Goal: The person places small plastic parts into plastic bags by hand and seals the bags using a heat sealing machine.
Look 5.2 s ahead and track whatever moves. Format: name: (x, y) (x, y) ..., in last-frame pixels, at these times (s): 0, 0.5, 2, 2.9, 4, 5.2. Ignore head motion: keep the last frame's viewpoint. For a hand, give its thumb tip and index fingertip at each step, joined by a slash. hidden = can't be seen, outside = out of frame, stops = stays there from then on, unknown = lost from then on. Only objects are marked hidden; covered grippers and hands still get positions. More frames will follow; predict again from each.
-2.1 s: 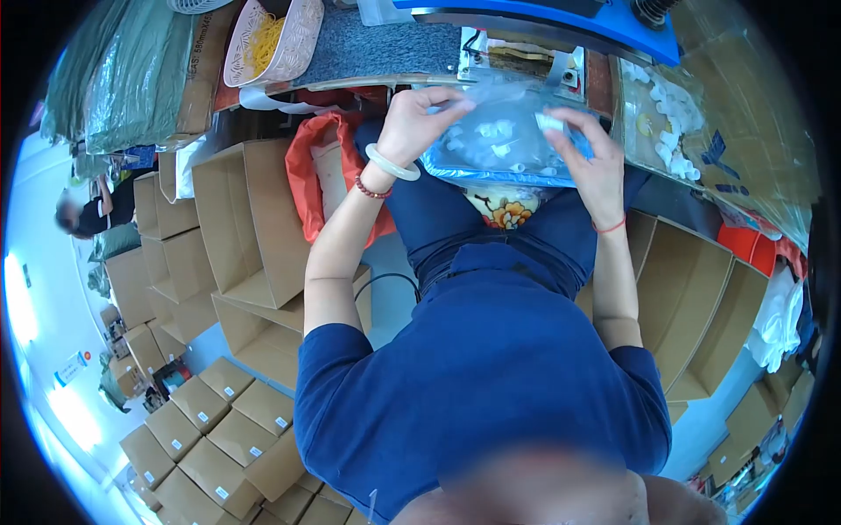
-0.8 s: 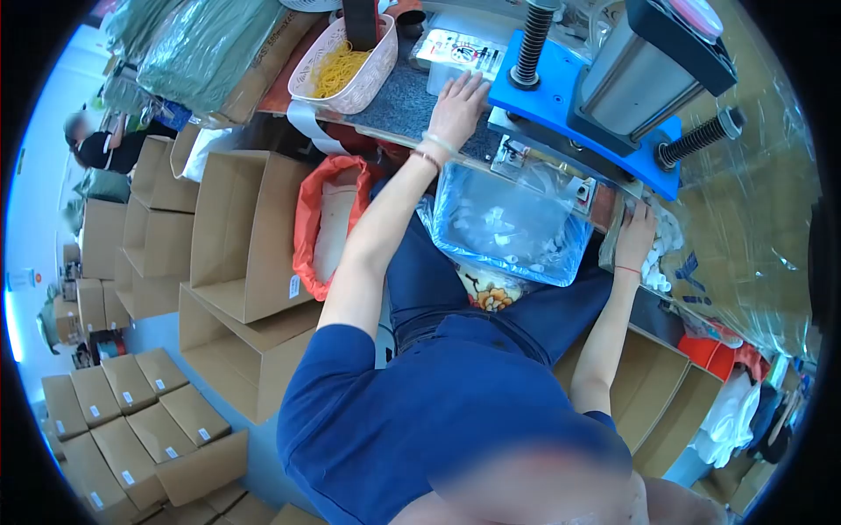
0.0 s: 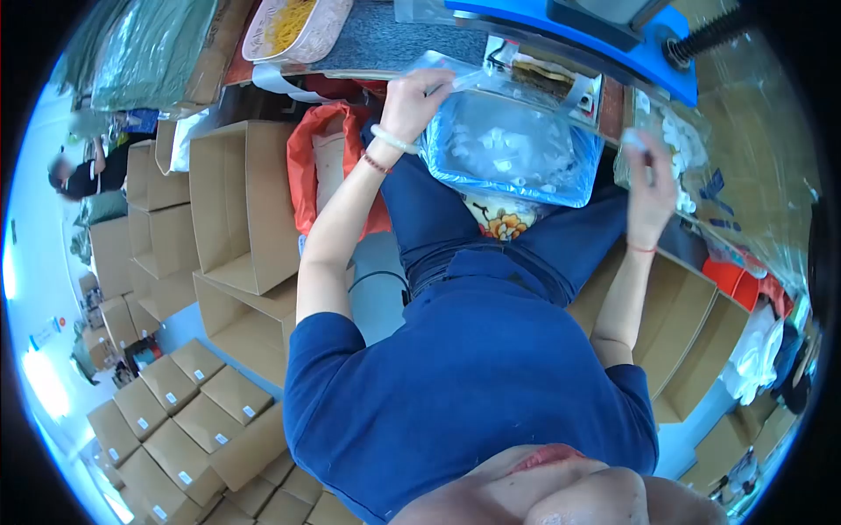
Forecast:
large filled clear plastic bag: (510, 148) (510, 148) (510, 148) (510, 148) (512, 179) (515, 163)
small clear plastic bag: (480, 84) (513, 122) hidden hidden hidden hidden
small white plastic part: (633, 138) (559, 128) hidden hidden hidden hidden
left hand: (451, 86)/(450, 79) (516, 145)/(516, 139) outside (427, 118)/(414, 107) (338, 162)/(335, 158) (526, 172)/(531, 173)
right hand: (627, 147)/(637, 133) (562, 140)/(566, 118) (642, 130)/(649, 120) (587, 153)/(603, 148) (641, 253)/(645, 247) (547, 152)/(546, 146)

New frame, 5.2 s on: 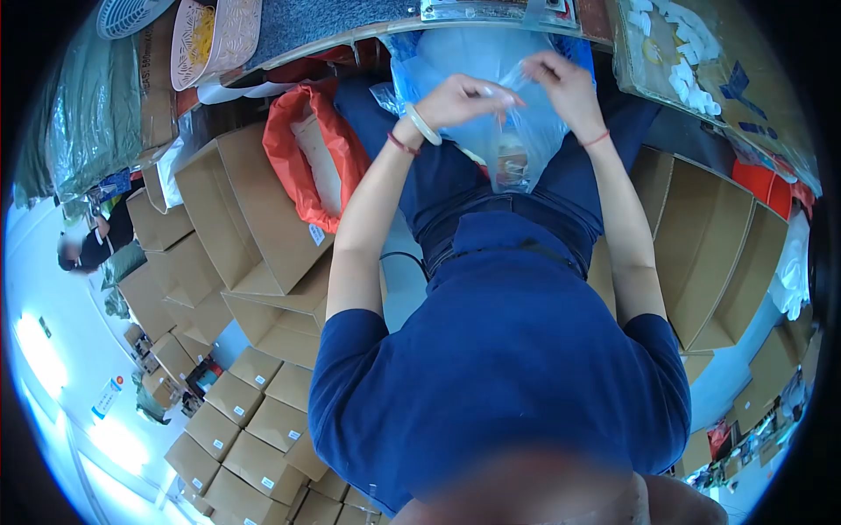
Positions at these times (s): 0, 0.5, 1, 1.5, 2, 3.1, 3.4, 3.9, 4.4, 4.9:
large filled clear plastic bag: (493, 92) (496, 90) (487, 90) (422, 120) (392, 131) (491, 110) (520, 117) (647, 266) (697, 434) (651, 396)
left hand: (507, 99)/(515, 99) (491, 101)/(496, 90) (462, 84)/(463, 81) (508, 107)/(513, 103) (478, 90)/(479, 80) (483, 102)/(486, 84) (524, 242)/(534, 236) (453, 162)/(462, 146) (514, 139)/(519, 115) (597, 160)/(606, 153)
right hand: (527, 70)/(524, 64) (518, 117)/(510, 104) (537, 58)/(531, 55) (514, 73)/(513, 68) (487, 60)/(481, 59) (532, 154)/(536, 137) (546, 158)/(543, 128) (673, 399)/(689, 381) (688, 451)/(687, 445) (678, 264)/(691, 259)

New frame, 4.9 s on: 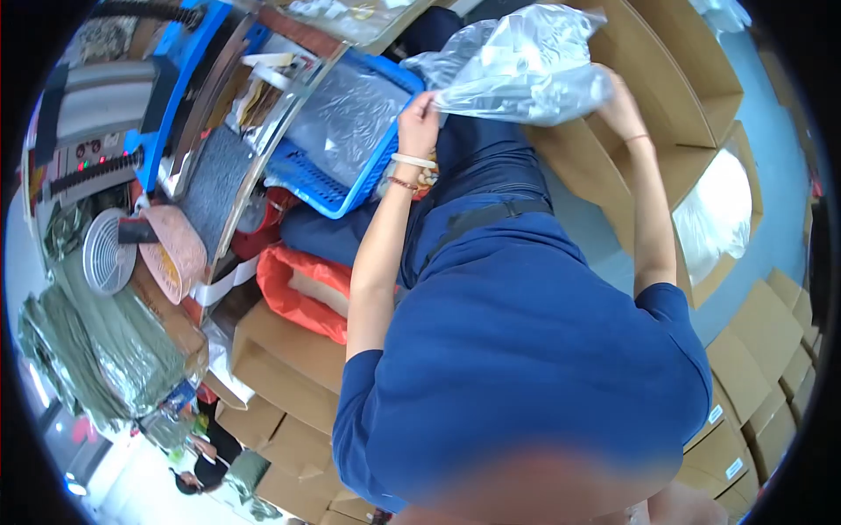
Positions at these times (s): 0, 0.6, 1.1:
large empty clear plastic bag: (519, 68) (344, 138) (346, 138)
left hand: (436, 106)/(436, 94) (300, 206)/(294, 213) (359, 175)/(349, 178)
right hand: (593, 87)/(597, 69) (324, 107)/(334, 103) (324, 95)/(329, 86)

